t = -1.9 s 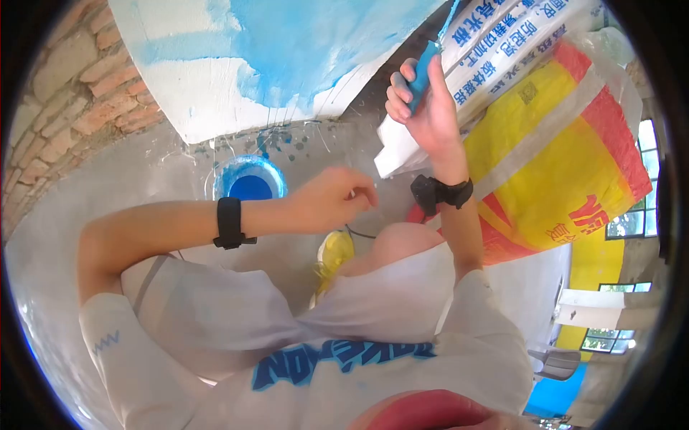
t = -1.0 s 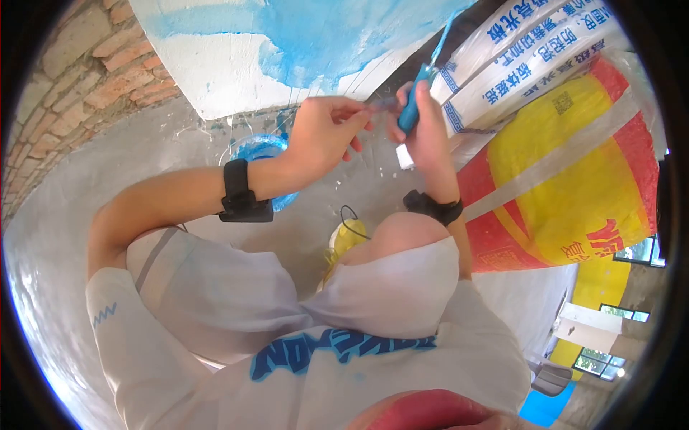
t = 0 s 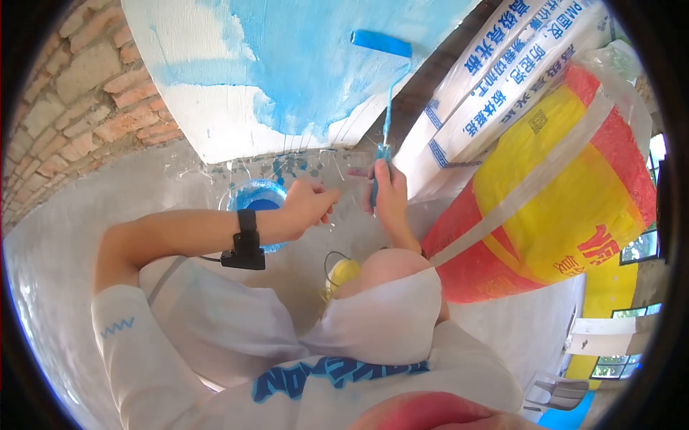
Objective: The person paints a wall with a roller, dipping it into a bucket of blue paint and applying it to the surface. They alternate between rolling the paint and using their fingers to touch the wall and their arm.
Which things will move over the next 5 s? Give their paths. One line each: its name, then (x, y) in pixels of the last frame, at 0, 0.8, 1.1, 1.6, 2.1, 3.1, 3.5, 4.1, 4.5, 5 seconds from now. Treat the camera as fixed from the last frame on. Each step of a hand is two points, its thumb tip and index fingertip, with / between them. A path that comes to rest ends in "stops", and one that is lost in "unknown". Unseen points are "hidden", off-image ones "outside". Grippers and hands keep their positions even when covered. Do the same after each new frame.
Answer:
small blue paint roller: (388, 124) (416, 104) (414, 116) (402, 132) (379, 153) (360, 190) (356, 185) (388, 161) (413, 139) (373, 173)
left hand: (339, 197)/(334, 206) (344, 200)/(339, 220) (345, 204)/(343, 217) (338, 217)/(345, 220) (347, 211)/(342, 224) (336, 225)/(335, 223) unknown
right hand: (386, 158)/(373, 177) (413, 138)/(400, 156) (410, 147)/(401, 164) (398, 161)/(391, 178) (376, 180)/(374, 195) (368, 211)/(373, 230) (359, 203)/(364, 222) (399, 180)/(398, 202) (417, 164)/(414, 190) (381, 202)/(378, 222)

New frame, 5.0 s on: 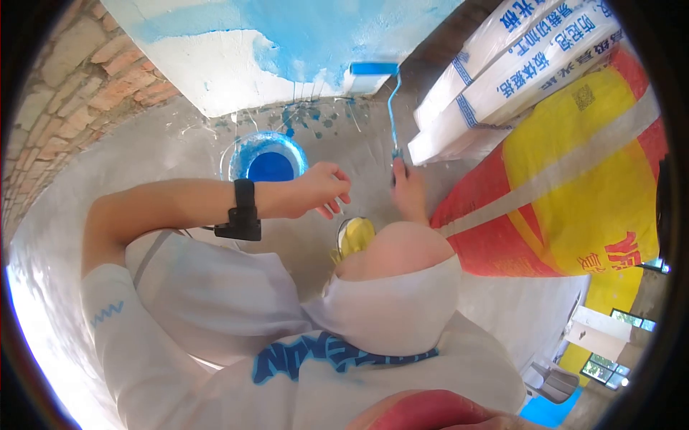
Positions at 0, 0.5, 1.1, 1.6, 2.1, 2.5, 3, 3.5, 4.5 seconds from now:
small blue paint roller: (393, 127) (373, 124) (409, 47) outside outside outside outside (419, 50) (308, 11)
left hand: (351, 190)/(350, 187) (352, 187)/(352, 188) (361, 187)/(359, 190) (372, 205)/(373, 204) (375, 251)/(383, 244) (370, 233)/(380, 229) (360, 225)/(368, 222) (348, 223)/(357, 220) (350, 192)/(351, 189)
right hand: (400, 159)/(396, 181) (382, 149)/(383, 174) (410, 97)/(408, 118) outside (448, 4)/(449, 36) outside/(451, 11) (439, 53)/(434, 71) (431, 106)/(432, 120) (316, 36)/(351, 47)

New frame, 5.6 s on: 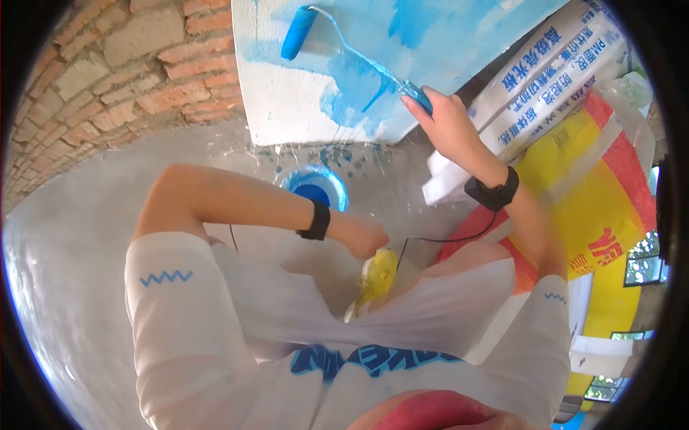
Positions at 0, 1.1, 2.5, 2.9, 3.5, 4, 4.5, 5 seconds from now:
small blue paint roller: (371, 62) (404, 116) (376, 143) (416, 132) (391, 146) (392, 133) (398, 118) (320, 110)
left hand: (370, 250)/(372, 247) (370, 266)/(367, 267) (360, 275)/(358, 276) (367, 278)/(364, 278) (359, 280)/(356, 277) (373, 278)/(371, 277) (359, 285)/(359, 286) (349, 275)/(358, 278)
right hand: (411, 102)/(430, 110) (438, 122)/(437, 135) (394, 144)/(397, 150) (446, 142)/(445, 150) (407, 156)/(411, 162) (415, 170)/(427, 187) (426, 168)/(433, 164) (357, 143)/(363, 140)

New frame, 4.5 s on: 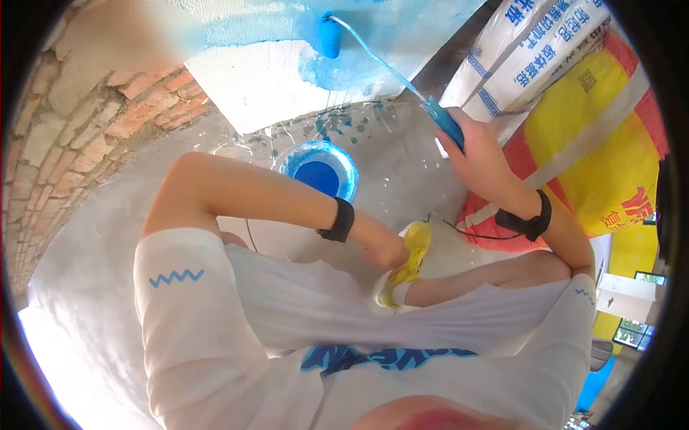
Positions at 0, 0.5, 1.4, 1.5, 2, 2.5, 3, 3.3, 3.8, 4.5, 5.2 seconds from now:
small blue paint roller: (396, 75) (292, 87) (411, 88) (366, 87) (316, 87) (424, 93) (342, 103) (290, 111) (372, 108) (320, 112) (409, 112)
left hand: (385, 267)/(386, 267) (372, 263)/(382, 262) (390, 266)/(398, 272) (383, 266)/(392, 269) (376, 266)/(379, 266) (390, 274)/(390, 274) (376, 266)/(376, 265) (367, 265)/(370, 263) (385, 266)/(386, 267) (373, 261)/(377, 264) (384, 268)/(388, 270)
right hand: (443, 133)/(450, 126) (350, 119)/(358, 112) (439, 135)/(446, 144) (405, 128)/(412, 124) (367, 121)/(377, 118) (451, 138)/(454, 141) (383, 134)/(392, 132) (338, 136)/(346, 129) (408, 140)/(416, 138) (353, 142)/(364, 139) (429, 148)/(435, 150)

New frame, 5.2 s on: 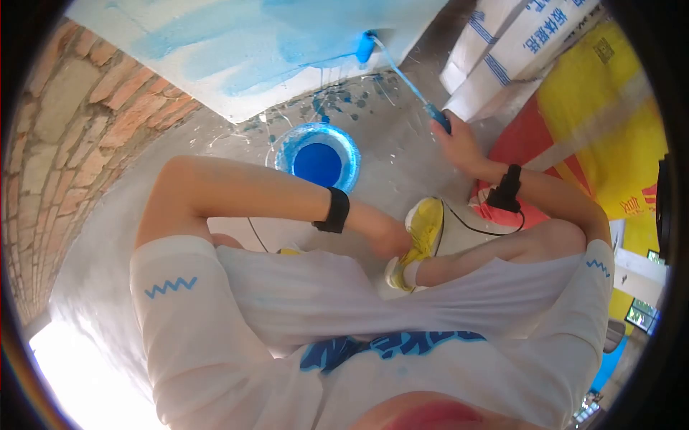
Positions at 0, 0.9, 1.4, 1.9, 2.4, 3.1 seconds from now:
small blue paint roller: (409, 84) (310, 102) (408, 84) (424, 88) (357, 101) (413, 85)
left hand: (390, 255)/(396, 256) (375, 256)/(379, 255) (389, 257)/(394, 258) (383, 257)/(389, 259) (372, 255)/(380, 256) (389, 256)/(393, 257)
right hand: (433, 123)/(440, 124) (352, 120)/(364, 116) (435, 121)/(444, 123) (448, 118)/(456, 121) (394, 120)/(406, 119) (441, 118)/(449, 121)

